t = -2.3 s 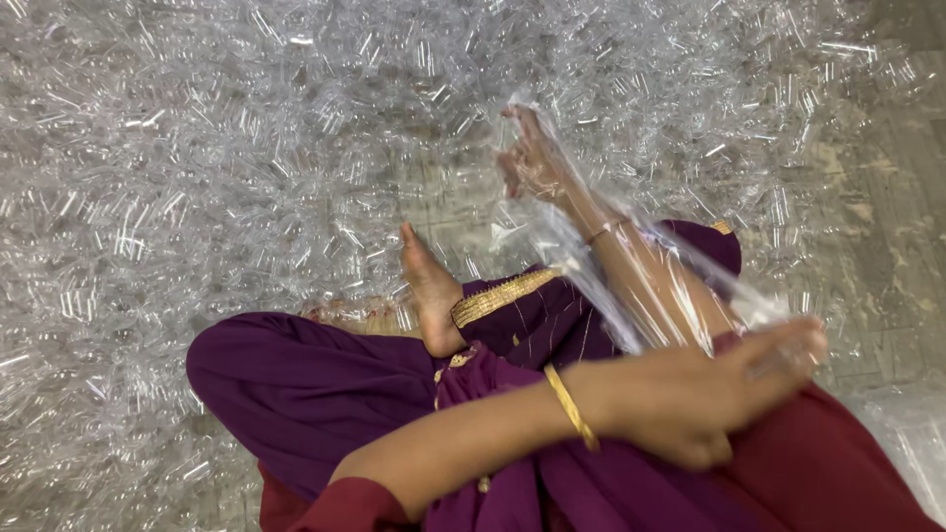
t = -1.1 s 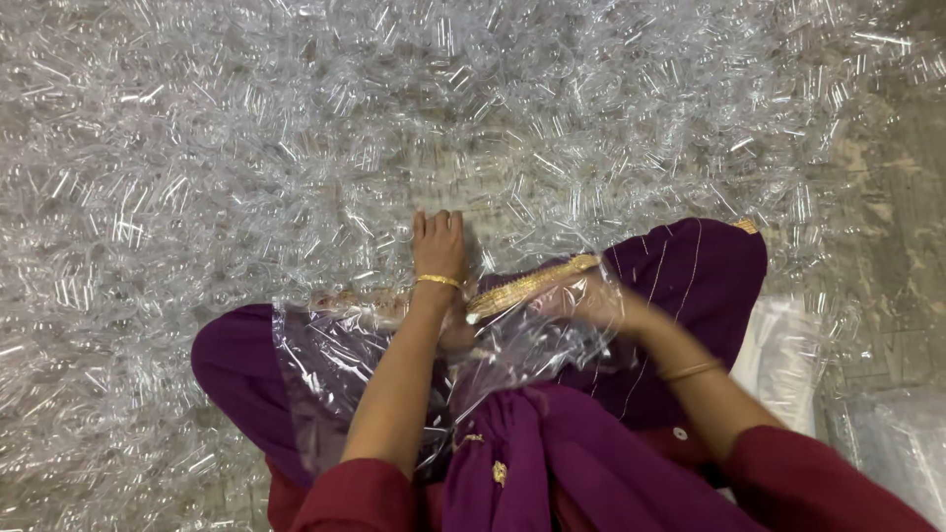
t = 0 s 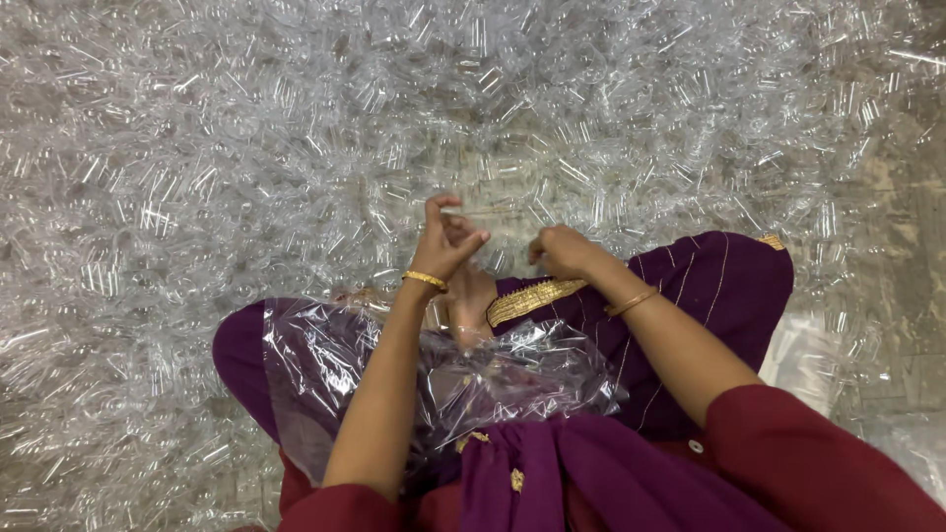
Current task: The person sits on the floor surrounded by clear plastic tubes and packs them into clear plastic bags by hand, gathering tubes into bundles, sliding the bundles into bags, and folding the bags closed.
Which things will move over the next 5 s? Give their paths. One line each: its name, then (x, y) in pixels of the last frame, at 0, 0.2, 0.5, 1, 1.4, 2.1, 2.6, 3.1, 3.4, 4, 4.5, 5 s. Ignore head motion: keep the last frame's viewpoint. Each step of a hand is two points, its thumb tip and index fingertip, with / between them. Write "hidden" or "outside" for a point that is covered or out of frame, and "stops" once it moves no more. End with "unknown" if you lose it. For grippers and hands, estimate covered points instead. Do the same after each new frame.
bundle of clear plastic tubes: (464, 222) (465, 234) (474, 224) (460, 240) (467, 237) (442, 246) (430, 249) (435, 255) (433, 242) (455, 236) (462, 227) (466, 224)
left hand: (486, 236)/(456, 197) (490, 253)/(462, 201) (495, 248)/(466, 195) (479, 245)/(457, 219) (487, 246)/(453, 197) (421, 222)/(429, 197) (393, 224)/(415, 204) (405, 226)/(419, 204) (408, 229)/(421, 205) (443, 242)/(443, 208) (444, 267)/(435, 215) (434, 271)/(433, 222)
right hand: (546, 261)/(533, 261) (547, 227)/(546, 228) (501, 207)/(498, 209) (495, 207)/(508, 178) (478, 203)/(476, 203) (449, 187)/(454, 180) (432, 192)/(450, 165) (468, 200)/(459, 174) (496, 199)/(468, 181) (483, 173)/(468, 173) (527, 239)/(541, 215) (519, 194)/(498, 176)

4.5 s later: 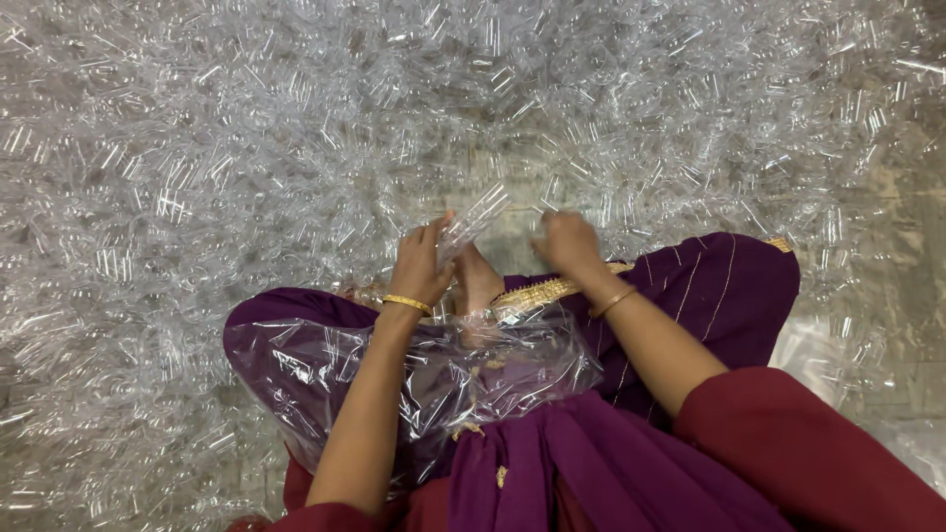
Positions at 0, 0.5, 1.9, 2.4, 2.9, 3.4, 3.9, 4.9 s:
bundle of clear plastic tubes: (469, 225) (473, 221) (466, 214) (457, 204) (460, 194) (467, 192) (481, 133) (525, 122)
left hand: (450, 264)/(443, 212) (440, 268)/(440, 219) (426, 267)/(422, 221) (418, 266)/(411, 220) (418, 265)/(408, 219) (418, 266)/(412, 220) (459, 235)/(439, 187) (505, 213)/(509, 204)
right hand: (533, 238)/(547, 215) (527, 193)/(506, 174) (506, 164)/(497, 159) (514, 204)/(512, 173) (503, 187)/(477, 155) (545, 139)/(539, 143) (545, 155)/(540, 144) (528, 240)/(544, 194)

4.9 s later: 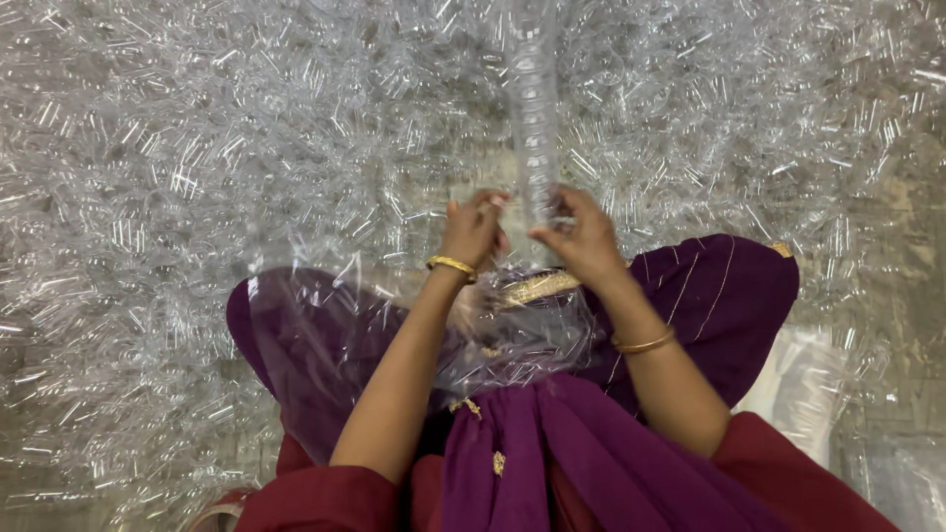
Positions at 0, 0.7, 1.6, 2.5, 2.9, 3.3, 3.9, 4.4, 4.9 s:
clear plastic bag: (429, 332) (445, 273) (452, 158) (544, 83) (557, 175) (584, 240) (635, 264) (623, 242) (623, 242)
bundle of clear plastic tubes: (534, 118) (623, 156) (623, 190) (596, 218) (523, 221) (512, 245) (524, 232) stops
left hand: (509, 207)/(515, 199) (568, 269)/(559, 266) (554, 241)/(554, 226) (535, 175)/(572, 120) (699, 330)/(748, 303) (723, 384)/(755, 367) (429, 207)/(424, 184) (415, 212)/(412, 186) (391, 197)/(408, 186)
right hand: (530, 234)/(548, 190) (601, 248)/(623, 208) (633, 260)/(650, 214) (638, 280)/(642, 231) (546, 284)/(539, 246) (539, 299)/(527, 278) (829, 285)/(817, 288) (449, 214)/(443, 191) (458, 208)/(447, 177)

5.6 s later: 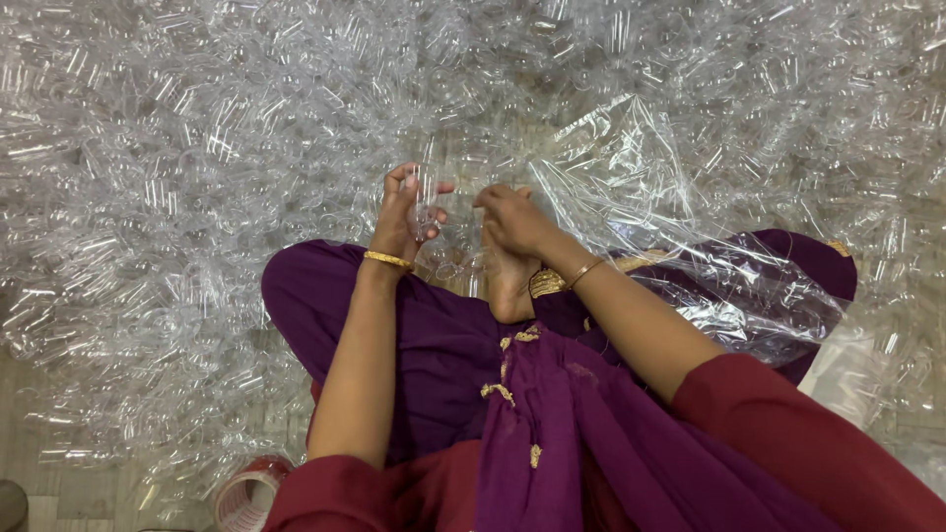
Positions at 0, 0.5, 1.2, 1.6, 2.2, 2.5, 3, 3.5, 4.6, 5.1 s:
bundle of clear plastic tubes: (424, 199) (434, 209) (446, 218) (454, 226) (461, 234) (473, 233) (447, 239) (452, 240) (564, 208) (633, 179)
left hand: (411, 177)/(416, 168) (421, 182)/(431, 182) (441, 192)/(449, 178) (440, 194)/(452, 182) (454, 198)/(465, 181) (480, 231)/(469, 185) (446, 205)/(443, 178) (446, 201)/(451, 178) (562, 239)/(548, 189) (588, 236)/(588, 173)
right hand: (486, 219)/(472, 202) (491, 183)/(483, 148) (463, 189)/(468, 176) (487, 194)/(462, 163) (523, 155)/(520, 146) (486, 190)/(482, 191) (477, 182)/(466, 153) (574, 99)/(592, 56) (749, 148)/(796, 108) (706, 146)/(700, 136)

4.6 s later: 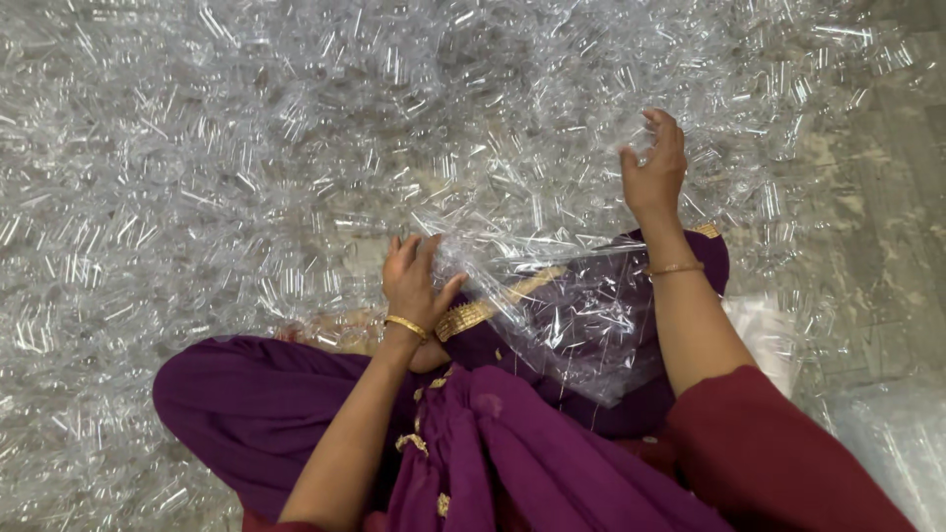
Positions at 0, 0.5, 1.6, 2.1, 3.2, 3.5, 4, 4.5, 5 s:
clear plastic bag: (554, 288) (554, 288) (554, 288) (554, 288) (564, 288) (567, 274) (630, 301) (584, 338) (579, 325)
bundle of clear plastic tubes: (461, 244) (518, 203) (487, 173) (499, 157) (706, 173) (712, 325) (559, 290) (514, 301) (514, 301)
left hand: (468, 273)/(441, 230) (494, 264)/(479, 205) (436, 242)/(437, 194) (432, 237)/(433, 182) (629, 341)/(637, 331) (620, 279)/(660, 235) (799, 430)/(847, 349) (625, 225)/(650, 207) (562, 217)/(538, 192)
right hand: (619, 149)/(647, 107) (571, 159)/(569, 150) (577, 125)/(588, 115) (580, 114)/(577, 97) (684, 281)/(730, 239) (760, 398)/(783, 354) (620, 345)/(614, 305) (731, 348)/(717, 334) (630, 214)/(646, 191)

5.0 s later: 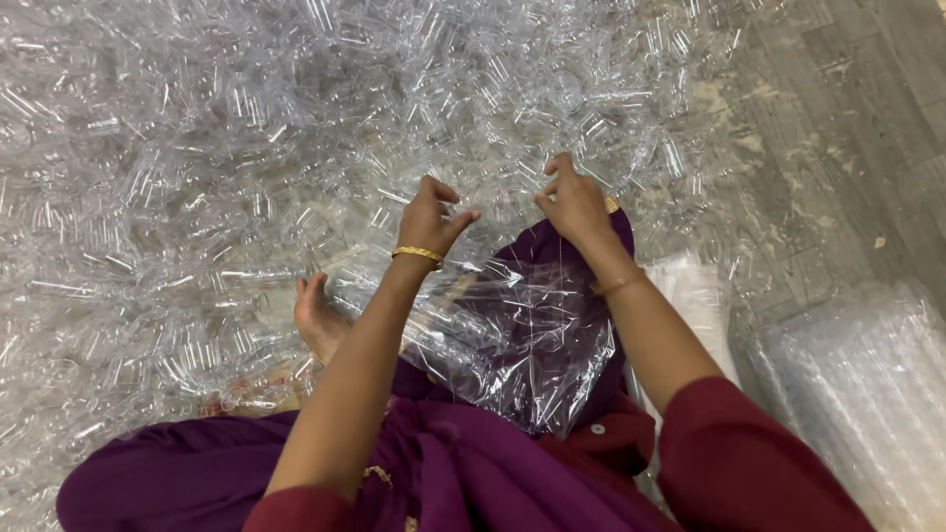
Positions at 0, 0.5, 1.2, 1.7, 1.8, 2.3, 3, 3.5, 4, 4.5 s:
bundle of clear plastic tubes: (458, 204) (491, 201) (465, 200) (485, 206) (488, 197) (452, 202) (427, 188) (367, 179) (394, 172) (396, 156)
left hand: (478, 216)/(449, 196) (497, 231)/(488, 186) (486, 218)/(461, 178) (503, 238)/(491, 166) (508, 236)/(495, 160) (460, 217)/(443, 155) (421, 226)/(410, 165) (349, 221)/(323, 181) (372, 220)/(351, 180) (373, 220)/(347, 184)
right hand: (544, 198)/(555, 173) (523, 172)/(519, 157) (530, 199)/(534, 193) (520, 161)/(517, 159) (516, 159)/(512, 158) (495, 225)/(491, 192) (472, 132)/(446, 145) (449, 140)/(449, 111) (458, 138)/(460, 123) (450, 105)/(441, 57)

